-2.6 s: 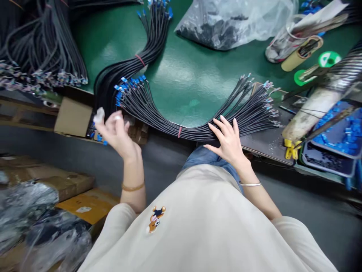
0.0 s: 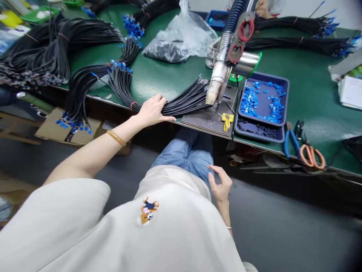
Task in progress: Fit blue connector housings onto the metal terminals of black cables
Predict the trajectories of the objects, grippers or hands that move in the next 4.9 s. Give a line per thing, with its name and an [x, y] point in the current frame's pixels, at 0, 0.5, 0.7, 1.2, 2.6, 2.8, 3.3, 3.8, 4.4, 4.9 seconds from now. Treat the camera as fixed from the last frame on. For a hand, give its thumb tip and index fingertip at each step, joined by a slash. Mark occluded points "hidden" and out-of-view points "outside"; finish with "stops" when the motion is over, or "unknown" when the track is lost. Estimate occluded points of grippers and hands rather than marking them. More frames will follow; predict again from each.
black cable bundle with blue connectors on both ends: [99, 71] [99, 71] [99, 71] [99, 71] [129, 87] [129, 86] [114, 81] [115, 82] stops
left hand: [175, 119]/[167, 104] [176, 110]/[167, 105] [177, 110]/[167, 106] [68, 118]/[40, 122] [101, 112]/[94, 100] [104, 114]/[96, 100] [118, 122]/[122, 121] [126, 126]/[128, 127] [126, 128]/[127, 128] [124, 129]/[125, 129]
right hand: [210, 174]/[208, 169] [195, 171]/[192, 167] [192, 170]/[190, 167] [181, 163]/[180, 161] [176, 160]/[176, 161] [176, 159]/[176, 160] [161, 143]/[161, 143] [136, 129]/[139, 132] [134, 128]/[138, 130] [131, 131]/[135, 132]

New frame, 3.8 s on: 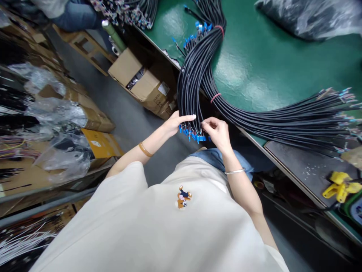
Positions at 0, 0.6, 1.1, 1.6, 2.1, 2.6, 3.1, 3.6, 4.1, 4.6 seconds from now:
black cable bundle with blue connectors on both ends: [205, 47] [203, 51] [203, 51] [202, 51] [202, 53] stops
left hand: [195, 116]/[193, 114] [193, 118]/[192, 115] [192, 118]/[190, 116] [189, 121]/[190, 117] [191, 123]/[191, 117] [189, 122]/[188, 117] [189, 122]/[188, 119] [189, 122]/[186, 117] stops
right hand: [202, 122]/[202, 126] [202, 122]/[203, 123] [198, 124]/[199, 124] [197, 126]/[197, 125] [190, 128]/[194, 129] [190, 128]/[194, 125] [197, 128]/[199, 126] [190, 129]/[194, 129] [190, 129]/[193, 129] [186, 129]/[190, 128]

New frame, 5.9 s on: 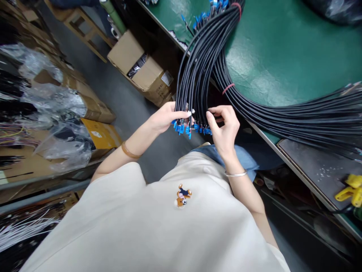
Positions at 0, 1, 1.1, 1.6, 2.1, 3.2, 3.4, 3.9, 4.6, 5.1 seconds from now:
black cable bundle with blue connectors on both ends: [210, 39] [212, 43] [212, 42] [212, 42] [212, 43] [212, 41] [211, 40] [219, 36] [216, 14] [216, 6]
left hand: [193, 116]/[192, 114] [200, 117]/[193, 117] [199, 116]/[193, 117] [194, 116]/[192, 112] [193, 117]/[193, 115] [192, 117]/[192, 114] [192, 117]/[192, 114] [197, 110]/[193, 108] [195, 69]/[186, 59] [187, 47]/[175, 31]
right hand: [207, 113]/[208, 110] [188, 126]/[196, 130] [190, 126]/[198, 130] [189, 125]/[192, 124] [187, 125]/[191, 124] [190, 120]/[192, 122] [192, 121]/[194, 122] [182, 122]/[187, 119] [236, 157]/[236, 149] [253, 177]/[249, 170]

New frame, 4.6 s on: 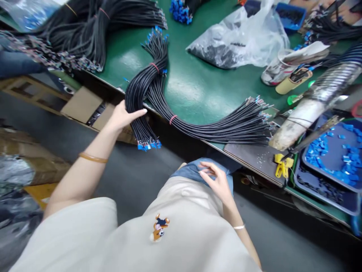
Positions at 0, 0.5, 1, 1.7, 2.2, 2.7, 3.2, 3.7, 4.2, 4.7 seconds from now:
black cable bundle with blue connectors on both ends: [146, 77] [147, 71] [186, 136] stops
thin silver solder wire: hidden hidden hidden outside [342, 158] [331, 148] [313, 177] [330, 156] [291, 161] [288, 161]
left hand: [145, 111]/[136, 105] [133, 98]/[120, 89] [218, 138]/[219, 110] [222, 128]/[212, 117] [251, 144]/[248, 141] [256, 159]/[256, 159] [268, 175]/[258, 175] [270, 175]/[262, 174] [265, 175]/[262, 176] [263, 176]/[263, 177]
right hand: [200, 172]/[199, 165] [221, 185]/[219, 179] [321, 216]/[338, 211] [313, 212]/[310, 198] [326, 186]/[326, 187] [332, 187]/[333, 188] [312, 193]/[322, 195] [331, 190]/[331, 187] [272, 176]/[271, 175] [270, 175]/[267, 176]

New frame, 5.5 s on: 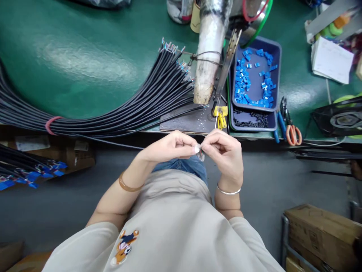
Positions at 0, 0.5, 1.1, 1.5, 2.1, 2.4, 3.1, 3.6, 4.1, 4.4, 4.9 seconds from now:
single black cable: [102, 141] [109, 140] [112, 143] [114, 141] [111, 141] [108, 141] [108, 141] [107, 141] [109, 141] stops
thin silver solder wire: [217, 119] [248, 81] [238, 99] [228, 117] [215, 126] [220, 119] [219, 114] [221, 119] [225, 116] [223, 118] [220, 118]
left hand: [202, 155]/[198, 161] [201, 158]/[214, 158] [199, 129]/[195, 130] [208, 135]/[205, 134] [206, 137]/[203, 137] [207, 134]/[201, 134] [206, 146]/[201, 146] [208, 140]/[200, 138] [209, 146]/[205, 145] [209, 143]/[205, 144] [208, 136]/[203, 139]
right hand: [202, 145]/[203, 149] [248, 114]/[244, 113] [253, 121]/[256, 119] [212, 133]/[211, 133] [209, 136]/[209, 138] [212, 134]/[210, 136] [206, 141]/[207, 142] [209, 138]/[210, 135] [211, 140]/[212, 143] [216, 137]/[215, 138] [222, 137]/[221, 129]

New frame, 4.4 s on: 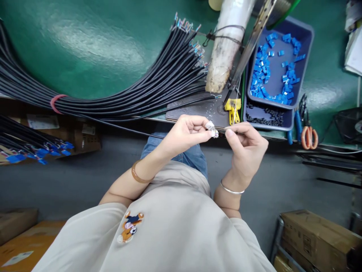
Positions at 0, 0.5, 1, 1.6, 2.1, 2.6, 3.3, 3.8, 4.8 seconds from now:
single black cable: [110, 125] [113, 125] [116, 125] [114, 126] [110, 126] [110, 126] [111, 127] [112, 127] [127, 122]
thin silver solder wire: [235, 110] [232, 110] [236, 103] [234, 105] [233, 107] [232, 109] [231, 119] [221, 126] [272, 87]
left hand: [217, 136]/[212, 137] [216, 129]/[210, 132] [216, 128]/[212, 131] [215, 132]/[217, 133] [208, 139]/[211, 129] [212, 136]/[214, 133] [212, 130]/[205, 131] [213, 134]/[208, 133] [210, 170]/[205, 175]
right hand: [225, 131]/[224, 132] [232, 131]/[232, 122] [222, 126]/[219, 129] [222, 127]/[220, 131] [218, 130]/[220, 132] [223, 130]/[223, 127] [215, 138]/[211, 134] [217, 131]/[217, 134] [270, 122]/[264, 124]

